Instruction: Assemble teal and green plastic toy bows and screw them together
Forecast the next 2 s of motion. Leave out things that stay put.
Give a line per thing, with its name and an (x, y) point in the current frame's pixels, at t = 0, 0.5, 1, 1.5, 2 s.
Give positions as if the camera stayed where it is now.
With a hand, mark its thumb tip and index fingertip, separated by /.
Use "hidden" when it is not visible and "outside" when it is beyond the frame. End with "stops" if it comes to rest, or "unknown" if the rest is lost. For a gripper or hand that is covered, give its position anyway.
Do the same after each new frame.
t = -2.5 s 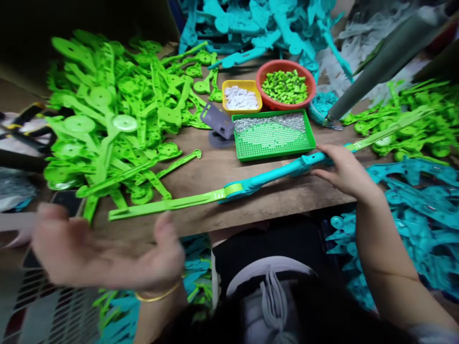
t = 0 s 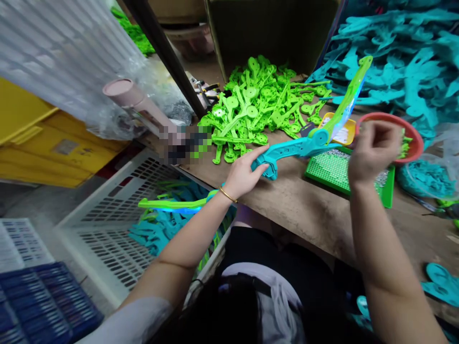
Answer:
teal and green plastic toy bow: (263, 161) (269, 162) (253, 175) (154, 208) (168, 224)
left hand: (266, 166)/(269, 148) (272, 169)/(274, 151) (265, 177)/(263, 160) (143, 208)/(140, 209) (197, 217)/(193, 215)
right hand: (361, 129)/(349, 128) (307, 150)/(310, 153) (290, 154)/(293, 154) (214, 205)/(215, 175) (281, 231)/(281, 221)

